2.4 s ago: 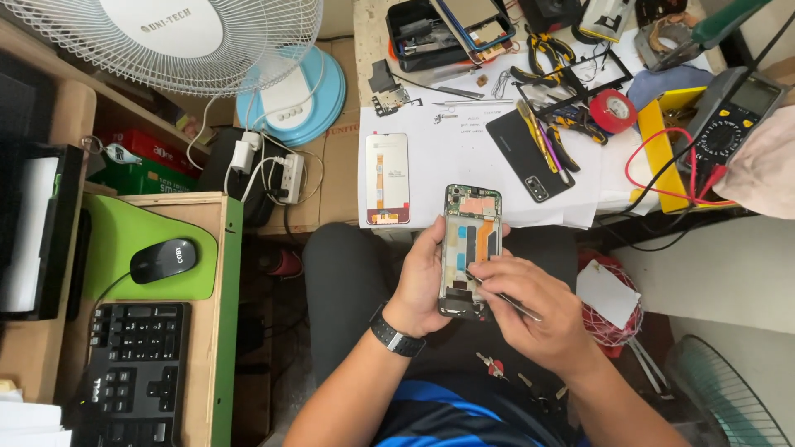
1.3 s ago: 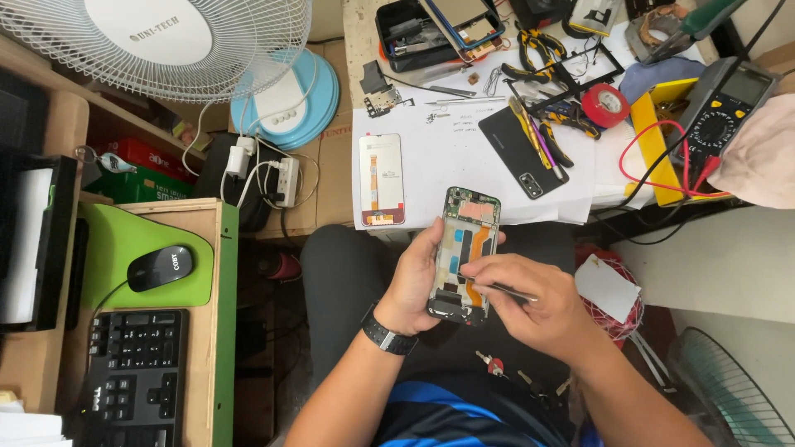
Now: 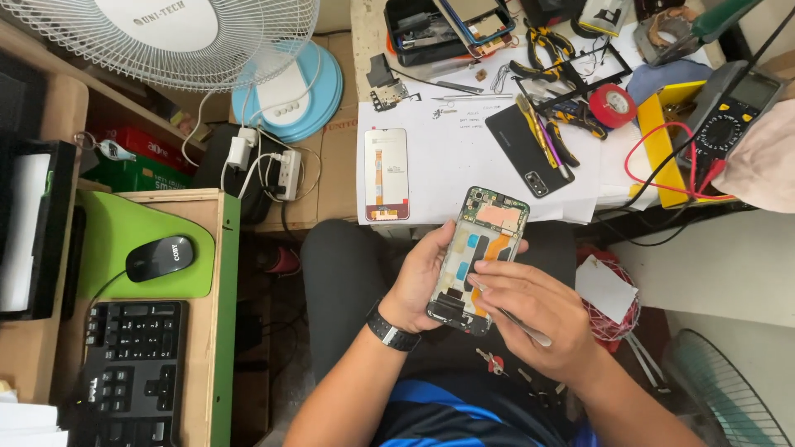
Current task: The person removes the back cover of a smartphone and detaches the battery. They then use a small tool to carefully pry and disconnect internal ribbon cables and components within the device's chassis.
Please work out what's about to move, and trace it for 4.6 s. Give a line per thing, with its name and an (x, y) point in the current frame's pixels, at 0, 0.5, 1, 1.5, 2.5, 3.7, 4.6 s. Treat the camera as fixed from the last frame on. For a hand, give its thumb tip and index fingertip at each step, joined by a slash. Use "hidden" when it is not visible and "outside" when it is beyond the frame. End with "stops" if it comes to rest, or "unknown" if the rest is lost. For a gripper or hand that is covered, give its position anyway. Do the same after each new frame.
opened smartphone chassis: (478, 261) (475, 259) (472, 255) (465, 251) (464, 252) (462, 236) (458, 233)
metal tweezers: (515, 320) (513, 310) (510, 311) (497, 307) (578, 251) (600, 234) (578, 236)
left hand: (455, 220)/(512, 225) (452, 218)/(509, 229) (449, 213)/(498, 223) (442, 210)/(491, 219) (447, 216)/(491, 236) (452, 253)/(478, 205) (458, 262)/(468, 205)
right hand: (480, 304)/(483, 297) (478, 301)/(481, 291) (469, 293)/(470, 290) (463, 287)/(460, 286) (536, 244)/(552, 245) (561, 230)/(565, 219) (542, 233)/(546, 224)

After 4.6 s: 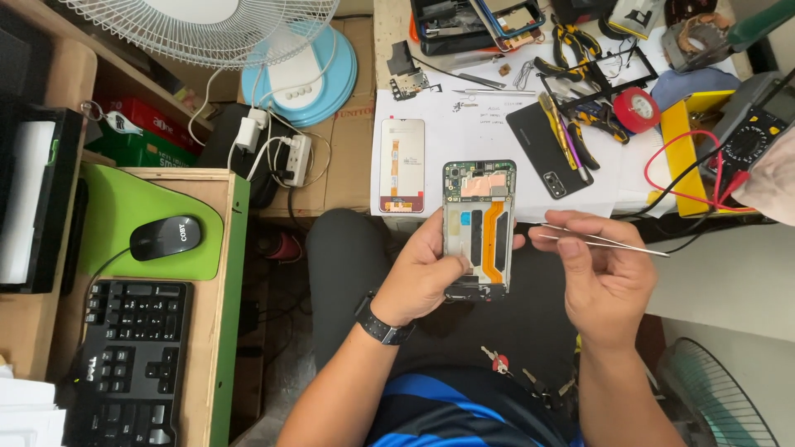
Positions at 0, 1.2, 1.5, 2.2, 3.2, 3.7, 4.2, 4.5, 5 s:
opened smartphone chassis: (478, 231) (486, 236) (487, 238) (487, 238) (482, 240) (491, 242) stops
metal tweezers: (604, 241) (519, 299) (524, 300) (522, 297) (531, 299) (529, 280) (528, 277) (524, 275) (520, 273)
small blue adhesive film: (466, 219) (466, 219) (466, 219) (466, 219) (466, 219) (466, 219) (466, 219) (466, 219) (483, 229)
left hand: (477, 260)/(490, 202) (460, 289)/(490, 216) (463, 291)/(492, 216) (463, 286)/(485, 216) (461, 286)/(487, 216) (484, 256)/(497, 220) (490, 244)/(504, 222) stops
right hand: (567, 236)/(571, 227) (496, 286)/(497, 285) (499, 281)/(499, 284) (492, 279)/(491, 281) (492, 278)/(494, 286) (496, 263)/(503, 263) (495, 259)/(497, 260) (493, 256)/(495, 257) (488, 256)/(493, 253)

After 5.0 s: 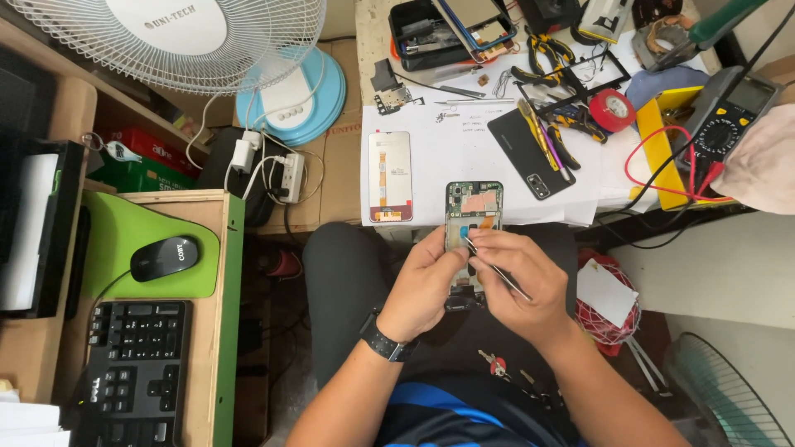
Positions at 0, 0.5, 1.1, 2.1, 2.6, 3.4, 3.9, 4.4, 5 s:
opened smartphone chassis: (473, 246) (472, 246) (471, 246) (465, 192) (469, 194) stops
metal tweezers: (498, 271) (494, 272) (525, 266) (583, 184) (601, 159) stops
small blue adhesive film: (465, 232) (464, 231) hidden hidden (617, 169) stops
left hand: (469, 244)/(485, 223) (466, 240)/(486, 227) (461, 247)/(475, 226) (455, 205)/(442, 167) (459, 208)/(443, 170) (483, 228)/(450, 182) (485, 254)/(463, 192) (484, 250)/(464, 200) (485, 251)/(467, 204)
right hand: (470, 257)/(474, 255) (469, 254)/(469, 253) (494, 242)/(501, 247) (597, 174)/(604, 165) (592, 179)/(611, 164) (551, 169)/(544, 164) (518, 131)/(508, 124) (575, 154)/(569, 143) (578, 182)/(579, 168)

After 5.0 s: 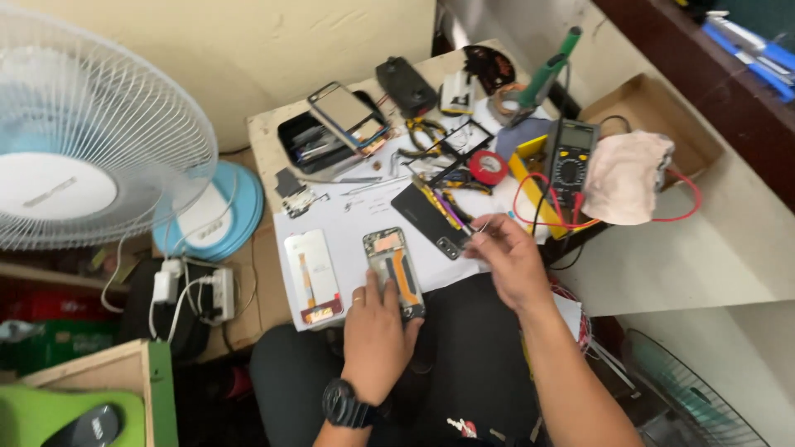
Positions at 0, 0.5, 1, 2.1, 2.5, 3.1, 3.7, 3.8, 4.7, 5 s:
purple-handled precision knife: (451, 211) (451, 211) (451, 211) (485, 229) (468, 249) (411, 317) (391, 335) (388, 337) (385, 349) (386, 350)
left hand: (420, 319)/(390, 279) (417, 321)/(388, 297) (418, 318)/(390, 302) (418, 320)/(388, 295) (415, 316)/(382, 289) (370, 297)/(377, 288) (371, 317)/(386, 309) (368, 318)/(383, 311) (353, 344)/(374, 326) (355, 341)/(371, 326)
right hand: (476, 237)/(473, 224) (420, 265)/(402, 259) (493, 211)/(489, 204) (470, 244)/(464, 237) (443, 264)/(441, 259) (404, 332)/(396, 307) (399, 341)/(396, 368) (394, 342)/(391, 365) (393, 359)/(386, 375) (394, 357)/(385, 373)

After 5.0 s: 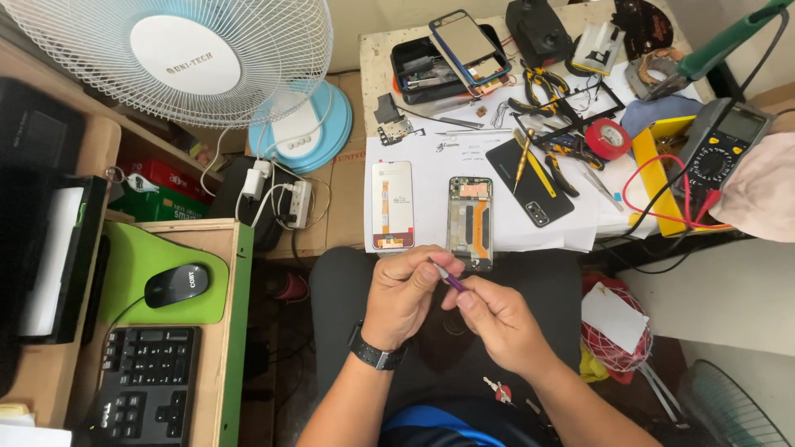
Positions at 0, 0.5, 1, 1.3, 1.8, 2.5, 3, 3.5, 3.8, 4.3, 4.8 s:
purple-handled precision knife: (458, 286) (460, 288) (454, 291) (456, 290) (457, 287) (460, 285) (462, 288) (464, 284) (464, 285) (467, 272) (516, 259)
left hand: (434, 267)/(450, 259) (434, 270)/(453, 263) (429, 272)/(439, 263) (431, 273)/(439, 266) (433, 271)/(443, 264) (439, 266)/(454, 263) (439, 271)/(451, 266) (447, 279)/(461, 265) (451, 275)/(465, 274) (451, 255)/(467, 251) (469, 260)/(467, 240)
right hand: (463, 296)/(447, 309) (464, 298)/(455, 313) (456, 300)/(447, 309) (458, 299)/(448, 306) (460, 296)/(451, 306) (468, 289)/(451, 308) (468, 293)/(453, 304) (471, 292)/(457, 290) (471, 292)/(462, 296) (475, 277)/(473, 279) (493, 249)/(491, 226)

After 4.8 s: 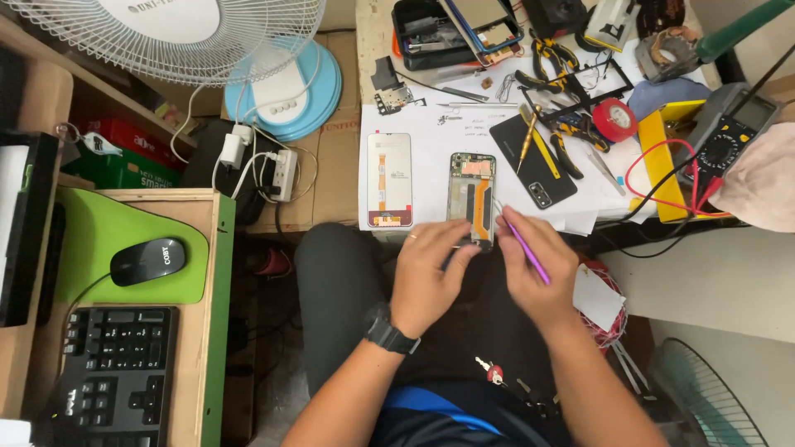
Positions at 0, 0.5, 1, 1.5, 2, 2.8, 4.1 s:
purple-handled precision knife: (524, 246) (488, 221) (485, 229) (482, 231) (489, 192) (471, 184) (482, 211)
right hand: (500, 235)/(500, 210) (472, 212)/(466, 200) (471, 216)/(463, 209) (470, 217)/(464, 209) (472, 192)/(472, 186) (463, 188)/(466, 187) (468, 198)/(464, 195)

